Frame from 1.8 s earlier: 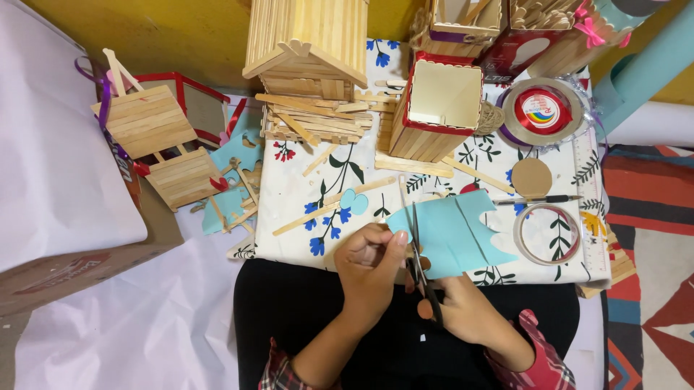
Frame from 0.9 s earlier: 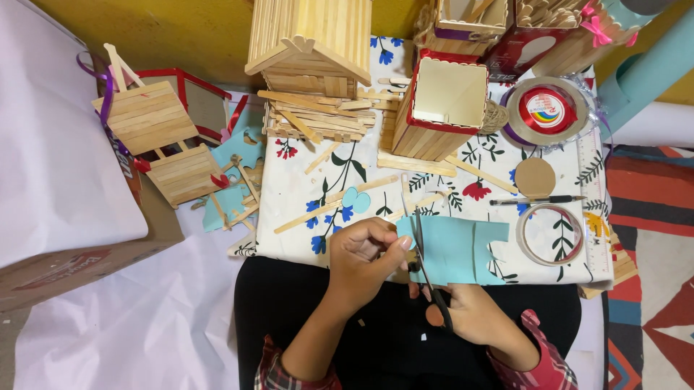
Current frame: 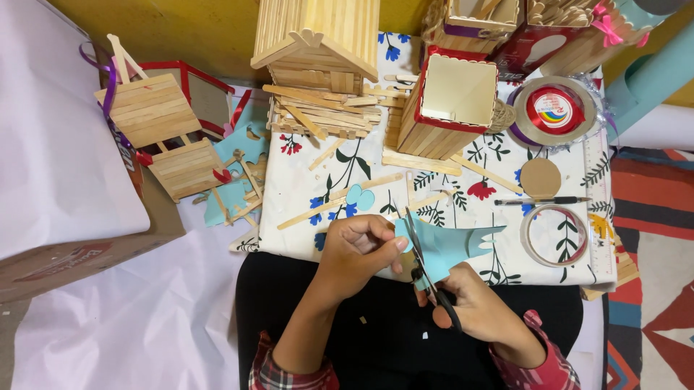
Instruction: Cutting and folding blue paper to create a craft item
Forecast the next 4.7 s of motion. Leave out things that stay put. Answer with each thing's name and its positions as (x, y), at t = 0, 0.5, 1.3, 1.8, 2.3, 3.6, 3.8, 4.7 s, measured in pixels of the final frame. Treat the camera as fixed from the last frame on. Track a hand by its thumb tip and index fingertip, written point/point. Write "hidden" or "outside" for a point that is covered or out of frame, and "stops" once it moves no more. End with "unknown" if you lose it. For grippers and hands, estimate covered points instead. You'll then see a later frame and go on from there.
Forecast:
black-handled scissors: (422, 263) (416, 257) (423, 261) (417, 258) (421, 251) (413, 253) stops
light blue paper sheet with notched edges: (447, 247) (439, 244) (440, 245) (435, 247) (438, 243) (431, 245) stops
left hand: (403, 247)/(389, 248) (398, 241)/(390, 242) (408, 242)/(403, 244) (399, 240)/(394, 239) (403, 233)/(404, 230) (400, 236)/(396, 237) (402, 239)/(396, 240) (396, 240)/(392, 240)
right hand: (437, 310)/(427, 306) (412, 305)/(426, 304) (437, 311)/(428, 304) (412, 304)/(427, 304) (416, 296)/(425, 297) (420, 300)/(421, 302) (421, 304)/(423, 302) (408, 301)/(420, 305)

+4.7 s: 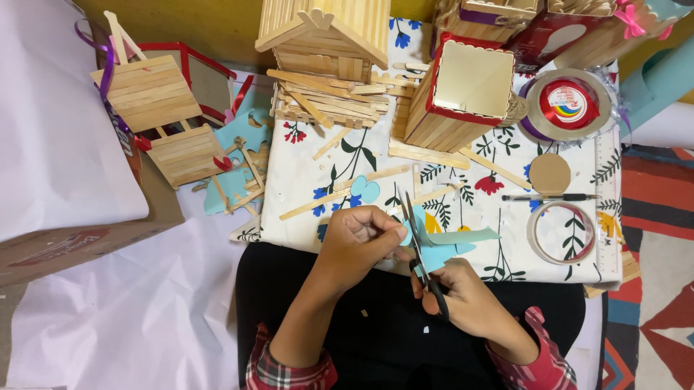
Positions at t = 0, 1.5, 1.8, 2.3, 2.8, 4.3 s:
black-handled scissors: (415, 248) (532, 189) (566, 177) (627, 184) (533, 202) (515, 188)
light blue paper sheet with notched edges: (441, 245) (604, 148) (606, 173) (623, 181) stops
left hand: (401, 237)/(397, 237) (425, 206)/(422, 204) (426, 203)/(423, 202) (419, 206)/(415, 202) (417, 207)/(410, 208) (445, 227)/(448, 227)
right hand: (412, 299)/(423, 303) (549, 204)/(499, 226) (612, 201)/(513, 212) (637, 212)/(566, 205) (520, 231)/(543, 233) (455, 226)/(446, 200)

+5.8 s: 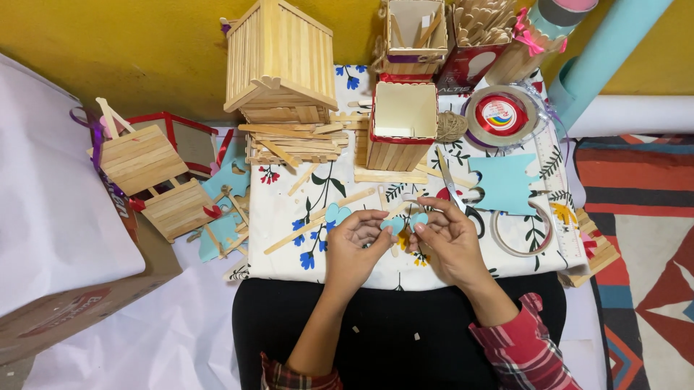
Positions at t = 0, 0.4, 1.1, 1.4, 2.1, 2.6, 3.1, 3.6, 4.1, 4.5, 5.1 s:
small blue paper heart cutout: (419, 221) (411, 227) (411, 229) (416, 223) (416, 227) (411, 229) (415, 237) (420, 217) (407, 216) stops
thin wooden craft stick: (399, 209) (399, 209) (399, 209) (399, 209) (399, 209) (399, 209) (399, 209) (399, 209) (399, 209) (383, 201) (387, 200)
left hand: (389, 230)/(385, 216) (391, 227)/(389, 222) (398, 238)/(394, 218) (392, 231)/(396, 230) (395, 234)/(388, 236) (398, 236)/(396, 240) (400, 246)/(395, 248) (377, 224)/(381, 221) (374, 230)/(372, 224) (354, 217)/(360, 212) (347, 212)/(343, 206)
right hand: (414, 227)/(417, 206) (411, 231)/(409, 219) (406, 237)/(404, 228) (410, 227)/(406, 225) (413, 231)/(410, 229) (408, 236)/(406, 234) (408, 245)/(410, 243) (424, 224)/(425, 218) (416, 223)/(424, 202) (377, 254)/(385, 231) (389, 244)/(400, 238)

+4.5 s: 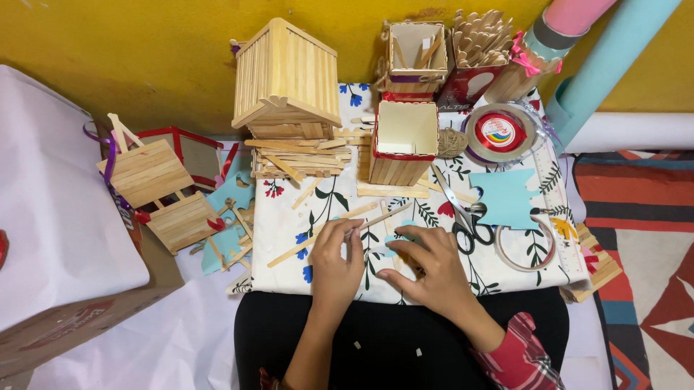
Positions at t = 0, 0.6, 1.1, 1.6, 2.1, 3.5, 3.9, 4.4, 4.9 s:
small blue paper heart cutout: (389, 247) (393, 252) (434, 243) (418, 244) (424, 237) (411, 238) (410, 239) (411, 243) (398, 233)
small blue paper heart cutout: (408, 227) (408, 227) (408, 227) (408, 227) (408, 227) hidden (431, 235) (429, 239) (416, 229)
thin wooden craft stick: (386, 216) (389, 214) (403, 243) (398, 261) (354, 222) stops
left hand: (357, 231)/(363, 226) (351, 226)/(347, 220) (379, 235)/(375, 226) (387, 235)/(388, 225) (365, 221)/(356, 205) (412, 241)/(412, 239) (416, 244)/(414, 244) (417, 249)/(414, 250) (401, 239)/(401, 242)
right hand: (380, 268)/(388, 245) (392, 258)/(403, 252) (434, 248)/(441, 250) (420, 241)/(425, 244) (431, 231)/(426, 226) (430, 241)/(429, 233) (424, 240)/(435, 222) (424, 247)/(435, 223) (431, 247)/(434, 246)

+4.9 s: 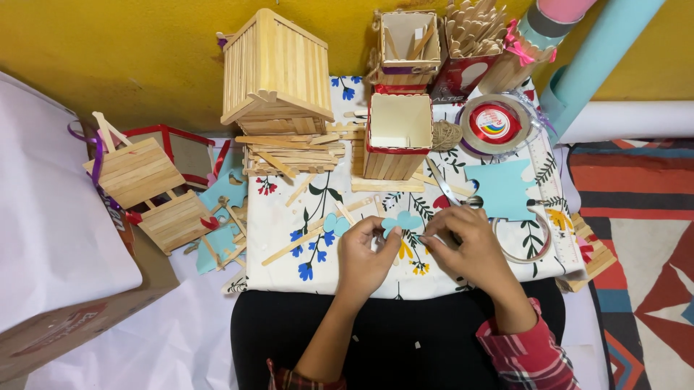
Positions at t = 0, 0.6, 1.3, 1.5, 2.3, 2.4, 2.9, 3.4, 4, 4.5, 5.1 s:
small blue paper heart cutout: (391, 225) (401, 233) (392, 231) (392, 229) (405, 234) (406, 234) (398, 233) (392, 224) (398, 227) stops
small blue paper heart cutout: (409, 221) (420, 232) (409, 225) (411, 224) (433, 235) (433, 235) (415, 230) (407, 222) (414, 225) stops
left hand: (394, 232)/(394, 235) (408, 238)/(406, 241) (396, 231)/(400, 238) (396, 231)/(399, 237) (406, 241)/(409, 243) (407, 242)/(409, 244) (403, 238)/(405, 237) (399, 230)/(398, 229) (402, 233)/(402, 234) stops
right hand: (425, 240)/(427, 238) (416, 248)/(417, 238) (422, 238)/(424, 233) (435, 234)/(434, 226) (425, 235)/(427, 235) (422, 237)/(426, 236) (439, 223)/(425, 215) (417, 240)/(416, 233) (416, 234)/(417, 231) (408, 236)/(415, 219) (410, 236)/(414, 230)

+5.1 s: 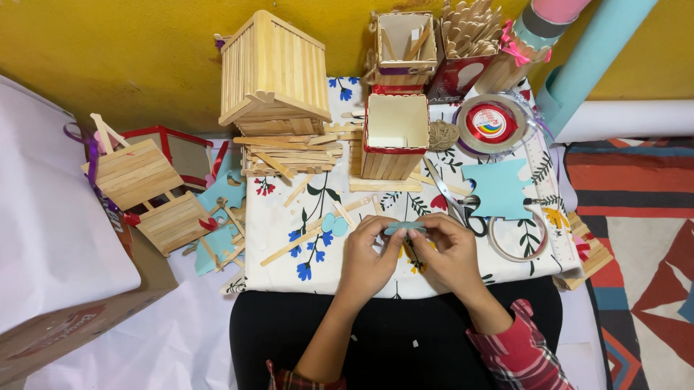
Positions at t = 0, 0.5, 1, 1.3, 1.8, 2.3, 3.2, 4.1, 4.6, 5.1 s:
light blue paper sheet with notched edges: (497, 188) (497, 188) (497, 188) (497, 188) (497, 188) (497, 188) (497, 188) (490, 190) (400, 234) (384, 212)
small blue paper heart cutout: (395, 229) (401, 233) (401, 229) (401, 228) (409, 228) (401, 231) (399, 224) (399, 224) hidden hidden
left hand: (403, 230)/(403, 232) (406, 239)/(408, 236) (405, 236)/(405, 240) (406, 235)/(408, 231) (406, 234)/(413, 221) (404, 238)/(400, 239) (425, 262)/(418, 259) (375, 231)/(379, 232) (382, 226)/(384, 223) (380, 231)/(376, 236)
right hand: (409, 235)/(413, 228) (407, 238)/(410, 234) (405, 238)/(411, 238) (404, 236)/(407, 227) (412, 232)/(416, 230) (406, 242)/(412, 240) (413, 219)/(421, 201) (505, 194)/(503, 187) (425, 234)/(434, 204) (417, 248)/(409, 250)

